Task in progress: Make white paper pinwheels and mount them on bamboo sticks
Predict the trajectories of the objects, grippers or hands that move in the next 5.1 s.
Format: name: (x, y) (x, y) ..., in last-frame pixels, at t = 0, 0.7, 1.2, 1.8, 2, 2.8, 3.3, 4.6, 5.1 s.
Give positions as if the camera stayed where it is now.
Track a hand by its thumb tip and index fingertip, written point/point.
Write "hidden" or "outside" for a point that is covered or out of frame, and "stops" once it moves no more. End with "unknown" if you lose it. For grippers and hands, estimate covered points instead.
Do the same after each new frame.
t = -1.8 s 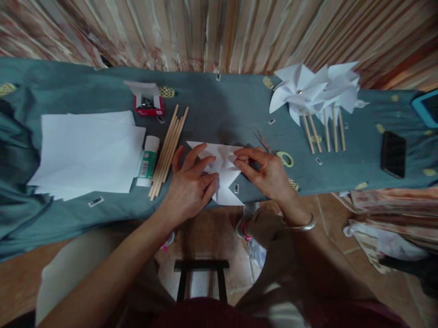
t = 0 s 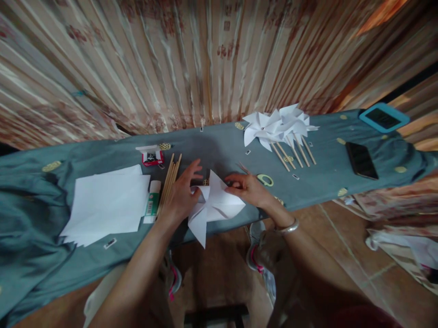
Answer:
white paper pinwheel: (210, 201) (211, 183) (212, 183) (210, 181) stops
left hand: (195, 189)/(200, 161) (201, 188)/(208, 185) (205, 187)/(212, 187) (200, 185)/(207, 185) (200, 185)/(207, 185) (199, 185)/(205, 185) (201, 184)/(206, 185) stops
right hand: (225, 190)/(223, 187) (236, 196)/(225, 190) (231, 191)/(225, 191) (224, 185)/(219, 181) (223, 184)/(219, 176) stops

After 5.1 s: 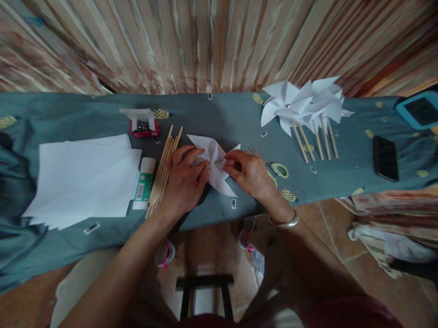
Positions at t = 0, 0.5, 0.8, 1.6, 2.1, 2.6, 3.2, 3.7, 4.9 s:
white paper pinwheel: (214, 163) (215, 164) (215, 163) (217, 164) (218, 165) (212, 162) (209, 162) (209, 162) (202, 163)
left hand: (208, 168)/(213, 168) (212, 170)/(217, 167) (213, 171)/(216, 169) (216, 170)/(215, 175) (220, 177)/(220, 171) (212, 166)/(215, 169) (197, 155)/(202, 153) (193, 159)/(205, 156) (173, 150)/(192, 161)
right hand: (227, 166)/(223, 161) (228, 166)/(223, 161) (227, 166)/(223, 161) (236, 163)/(229, 159) (238, 165)/(230, 161) (222, 172)/(214, 168) (217, 173)/(210, 169) (215, 172)/(210, 171) (210, 171)/(206, 170)

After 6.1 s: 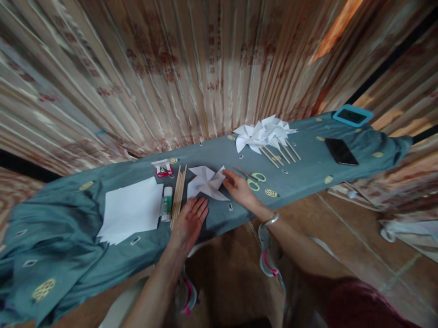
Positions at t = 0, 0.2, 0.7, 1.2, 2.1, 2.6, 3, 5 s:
white paper pinwheel: (207, 182) (206, 182) (206, 180) (209, 176) (215, 177) (200, 179) (136, 180) (112, 188)
left hand: (191, 200)/(198, 198) (196, 191)/(202, 190) (200, 182)/(204, 183) (209, 179)/(208, 176) (218, 180)/(213, 176) (202, 181)/(195, 176) (139, 181)/(132, 176) (116, 189)/(105, 181)
right hand: (224, 182)/(220, 171) (224, 180)/(220, 171) (230, 181)/(224, 171) (233, 180)/(228, 171) (223, 184)/(227, 173) (235, 170)/(234, 167) (203, 187)/(204, 190) (161, 165)/(165, 166)

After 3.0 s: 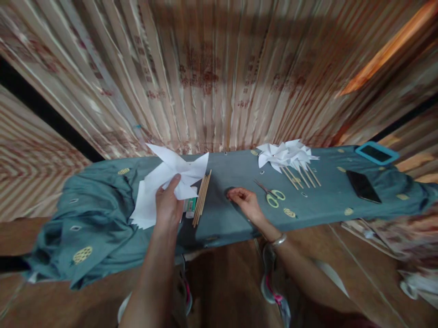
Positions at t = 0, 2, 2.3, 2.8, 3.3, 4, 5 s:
white paper pinwheel: (179, 173) (160, 176) (170, 177) (208, 174) (217, 174) (221, 174) (232, 177)
left hand: (182, 175)/(177, 169) (164, 178)/(157, 169) (174, 178)/(167, 170) (211, 176)/(205, 173) (221, 174)/(215, 172) (223, 175)/(219, 173) (234, 180)/(232, 179)
right hand: (228, 192)/(227, 195) (191, 165)/(193, 166) (210, 177)/(210, 183) (233, 190)/(235, 191) (239, 192)/(234, 191) (235, 195)/(232, 196) (237, 191)/(236, 193)

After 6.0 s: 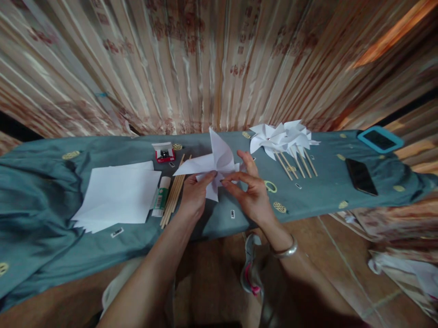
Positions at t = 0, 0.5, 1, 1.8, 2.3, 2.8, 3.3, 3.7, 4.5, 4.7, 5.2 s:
white paper pinwheel: (217, 169) (221, 172) (221, 172) (221, 172) (223, 171) (224, 172) stops
left hand: (220, 171)/(216, 171) (224, 177)/(219, 174) (223, 179)/(220, 175) (226, 178)/(222, 174) (226, 176)/(223, 173) (226, 178)/(223, 174) (225, 180)/(220, 177) stops
right hand: (225, 182)/(223, 183) (226, 181)/(223, 182) (225, 180)/(224, 181) (226, 179)/(225, 180) (225, 178)/(240, 153) (224, 180)/(236, 152) (224, 181)/(234, 155) (224, 181)/(232, 157) (224, 180)/(230, 160) (224, 180)/(230, 160) (224, 179)/(229, 164)

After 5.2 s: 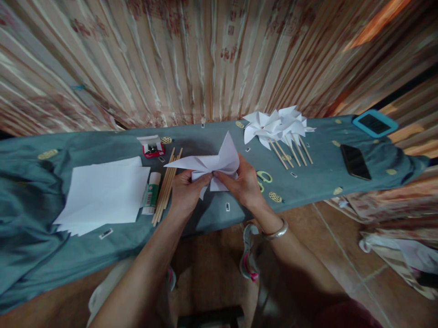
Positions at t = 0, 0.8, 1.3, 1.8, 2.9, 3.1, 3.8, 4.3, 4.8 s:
white paper pinwheel: (214, 168) (212, 172) (230, 158) (231, 159) (236, 175) (225, 200) (223, 243) (228, 235) (244, 210)
bamboo stick: hidden hidden hidden hidden (190, 175) (189, 176) (204, 188) (208, 193) (231, 194)
left hand: (214, 173)/(209, 171) (219, 182)/(213, 174) (178, 175)/(183, 168) (177, 176)/(184, 168) (198, 172)/(200, 164) (198, 169)/(200, 160) (213, 172)/(212, 165) (218, 170)/(219, 169) (241, 192)/(237, 187)
right hand: (215, 172)/(221, 156) (215, 174)/(220, 161) (231, 162)/(235, 153) (231, 162)/(234, 155) (238, 185)/(236, 171) (231, 209)/(227, 193) (229, 247)/(226, 237) (244, 220)/(235, 210) (255, 204)/(257, 179)

